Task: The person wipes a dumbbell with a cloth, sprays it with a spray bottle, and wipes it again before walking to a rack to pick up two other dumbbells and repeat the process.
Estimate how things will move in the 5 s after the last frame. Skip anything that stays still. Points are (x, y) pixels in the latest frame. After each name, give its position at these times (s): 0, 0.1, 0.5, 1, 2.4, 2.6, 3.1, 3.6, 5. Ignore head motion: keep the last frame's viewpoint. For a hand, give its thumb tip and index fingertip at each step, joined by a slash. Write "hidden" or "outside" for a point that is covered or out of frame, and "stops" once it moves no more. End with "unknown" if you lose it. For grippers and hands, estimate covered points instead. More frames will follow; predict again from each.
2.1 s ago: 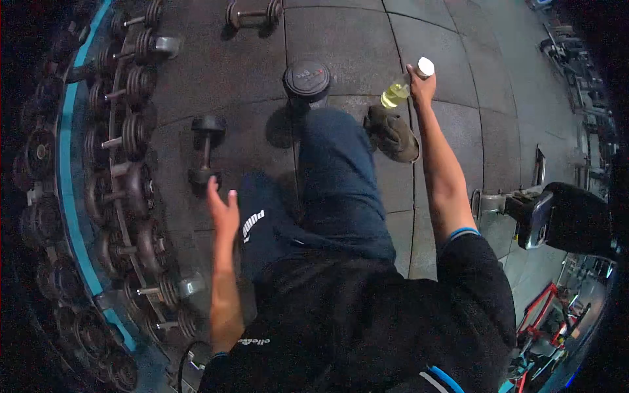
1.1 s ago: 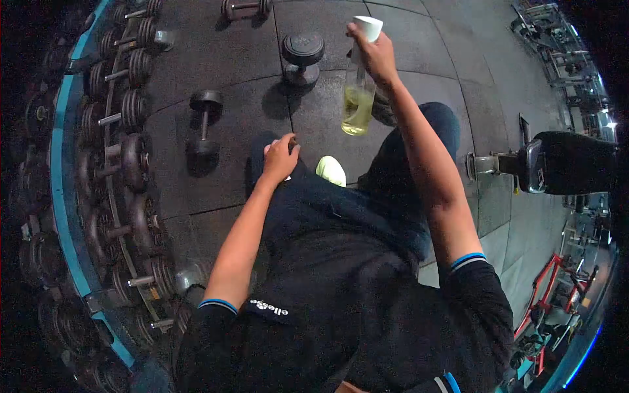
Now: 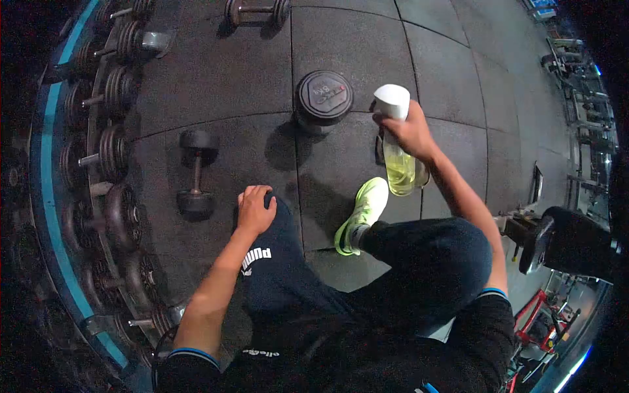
spray bottle with yellow liquid: (396, 142) (393, 144) (389, 144) (388, 141) (424, 100) stops
olive-brown cloth: (421, 173) (421, 173) (421, 173) (421, 173) (421, 173) (421, 173) (402, 135) (412, 155) (367, 101)
black 8 kg dumbbell: (323, 99) (323, 99) (323, 99) (323, 99) (323, 99) (323, 99) (323, 99) (323, 99) (309, 100)
left hand: (273, 199)/(269, 189) (273, 198)/(269, 189) (275, 195)/(273, 187) (276, 195)/(274, 189) (279, 195)/(278, 190) (280, 195)/(279, 187) (311, 192)/(310, 182) (395, 173)/(391, 154) (311, 81)/(315, 79)
right hand: (379, 120)/(379, 112) (379, 126)/(378, 117) (377, 126)/(379, 118) (378, 126)/(376, 113) (397, 143)/(416, 130) (398, 138)/(419, 124) (401, 150)/(410, 142) (423, 169)/(422, 148) (346, 142)/(333, 116)

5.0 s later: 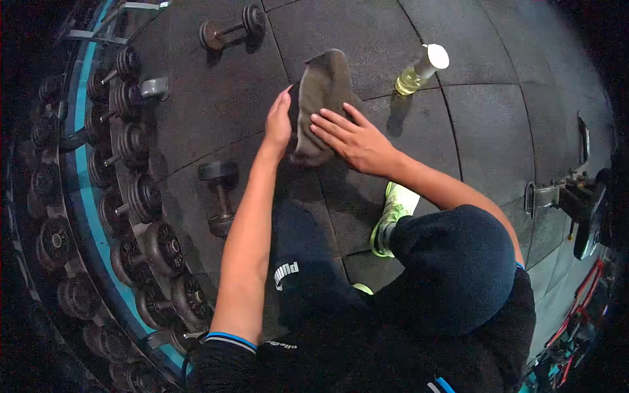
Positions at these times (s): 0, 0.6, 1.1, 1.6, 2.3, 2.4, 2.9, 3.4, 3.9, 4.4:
olive-brown cloth: (322, 103) (319, 97) (344, 103) (326, 122) (329, 96) (329, 94) (321, 111) (334, 95) (321, 93) (332, 123)
black 8 kg dumbbell: (296, 108) (294, 111) (309, 105) (300, 103) hidden hidden hidden hidden hidden hidden
left hand: (284, 91)/(293, 85) (279, 88)/(290, 82) (281, 91)/(290, 83) (281, 96)/(287, 86) (290, 90)/(297, 82) (288, 92)/(298, 82) (293, 95)/(303, 85) (312, 71)/(314, 79) (280, 66)/(314, 74) (295, 90)/(306, 86)
right hand: (338, 146)/(313, 122) (332, 140)/(310, 112) (352, 144)/(335, 110) (336, 115)/(321, 84) (323, 130)/(308, 96) (331, 146)/(310, 117) (310, 131)/(303, 76) (318, 139)/(298, 125) (306, 127)/(325, 71) (306, 83)/(324, 86)

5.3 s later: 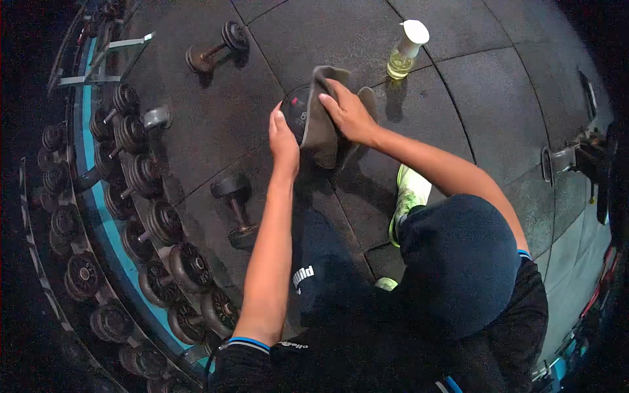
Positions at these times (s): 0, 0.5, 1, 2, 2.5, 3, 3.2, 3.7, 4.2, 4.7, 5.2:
olive-brown cloth: (330, 120) (340, 103) (364, 114) (329, 131) (339, 133) (353, 125) (356, 127) (373, 139) (370, 140) (431, 121) (436, 106)
black 8 kg dumbbell: (300, 113) (305, 109) (310, 121) (305, 118) (312, 118) (318, 116) (314, 115) (319, 115) (319, 118) (323, 120) (326, 138)
left hand: (276, 112)/(282, 102) (294, 101)/(293, 108) (288, 121)/(292, 132) (290, 132)/(299, 125) (294, 135)/(306, 128) (306, 89)/(303, 94) (301, 88)/(300, 95) (298, 87)/(295, 95) (295, 90)/(293, 96) (301, 92)/(299, 98) (316, 116)/(299, 113)
right hand: (322, 93)/(324, 80) (337, 83)/(337, 88) (325, 100)/(322, 83) (311, 83)/(310, 84) (330, 115)/(343, 95) (332, 104)/(335, 97) (334, 99)/(331, 103) (334, 120)/(322, 132) (375, 120)/(387, 123) (429, 109)/(447, 87) (340, 112)/(341, 132)

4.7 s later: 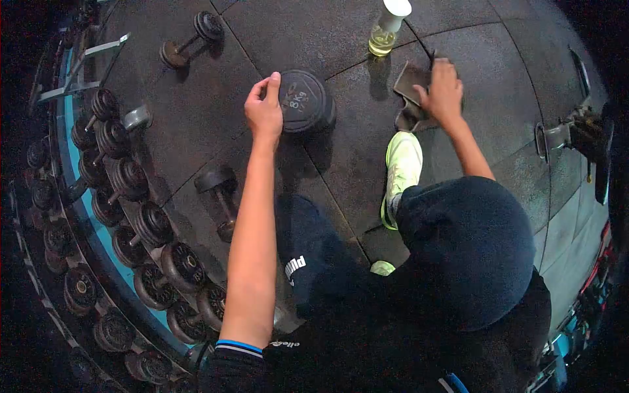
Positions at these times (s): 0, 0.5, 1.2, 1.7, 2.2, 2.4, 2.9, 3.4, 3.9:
spray bottle with yellow liquid: (388, 27) (388, 27) (388, 27) (388, 27) (388, 27) (388, 27) (399, 30) (414, 100) (403, 106)
olive-brown cloth: (419, 95) (427, 82) stops
black 8 kg dumbbell: (303, 102) (307, 121) (347, 153) (328, 74) (327, 75) (325, 77) (324, 74) (323, 74) (324, 79)
left hand: (277, 75)/(276, 81) (295, 98)/(277, 97) (375, 202)/(361, 174) (336, 139)/(310, 116) (341, 104)/(289, 51) (342, 104)/(288, 55) (342, 102)/(288, 56) (346, 101)/(281, 67) (319, 164)/(301, 149)
right hand: (416, 85)/(434, 61) (321, 92)/(323, 113) (323, 139)/(332, 144) (317, 75)/(321, 69) (335, 84)/(333, 70) (395, 50)/(413, 38) (399, 24)/(406, 7) (400, 90)/(394, 73) (383, 104)/(381, 87)

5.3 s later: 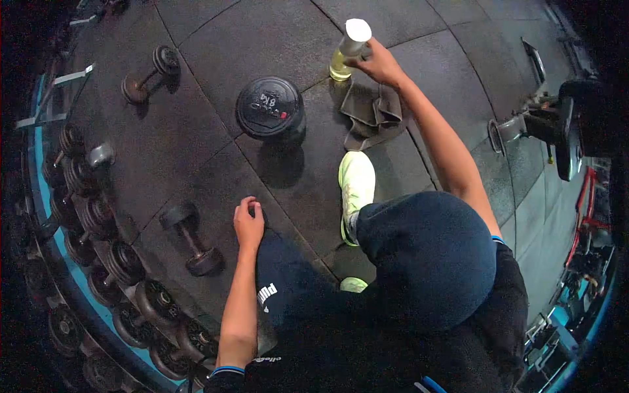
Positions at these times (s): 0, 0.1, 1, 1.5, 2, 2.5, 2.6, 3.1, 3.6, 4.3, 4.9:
olive-brown cloth: (371, 114) (371, 114) (339, 97) (266, 105) (277, 114) (256, 109) (259, 110) (275, 109) (263, 116) (262, 117) (276, 100)
black 8 kg dumbbell: (271, 111) (271, 111) (271, 111) (256, 111) (257, 104) hidden hidden hidden hidden hidden hidden
left hand: (257, 205)/(253, 199) (255, 204)/(251, 198) (169, 82)/(176, 74) (241, 100)/(243, 97) (241, 106)/(243, 93) (237, 112)/(251, 99) (219, 104)/(248, 93) (255, 85)/(250, 86) (245, 84)/(248, 88) (235, 84)/(253, 90) (285, 107)/(249, 81)
right hand: (347, 63)/(360, 33) (367, 86)/(379, 61) (366, 36)/(371, 55) (270, 148)/(259, 102) (298, 144)/(265, 116) (266, 139)/(238, 108) (269, 138)/(242, 123) (290, 154)/(269, 133) (257, 139)/(263, 78) (266, 156)/(257, 91) (256, 82)/(267, 85)

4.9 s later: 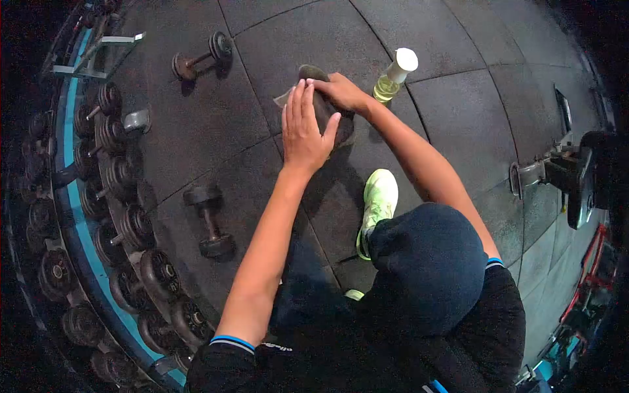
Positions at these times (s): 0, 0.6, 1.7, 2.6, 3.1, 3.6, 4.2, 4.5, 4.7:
olive-brown cloth: (324, 106) (339, 112) (340, 105) (327, 110) (311, 110) (330, 116) (325, 103) stops
black 8 kg dumbbell: hidden (316, 104) (311, 108) hidden hidden (317, 105) (311, 110) (316, 125) hidden
left hand: (333, 114)/(306, 84) (294, 95)/(287, 86) (301, 96)/(284, 84) (274, 84)/(289, 74) (261, 78)/(291, 80) (297, 84)/(298, 87) (304, 96)/(300, 96) (287, 106)/(298, 107) (286, 101)/(307, 100)
right hand: (309, 87)/(317, 92) (337, 111)/(340, 104) (327, 144)/(330, 105) (320, 143)/(307, 110) (314, 142)/(303, 106) (337, 101)/(335, 98) (329, 102)/(328, 84) (343, 163)/(330, 129) (313, 140)/(305, 100)

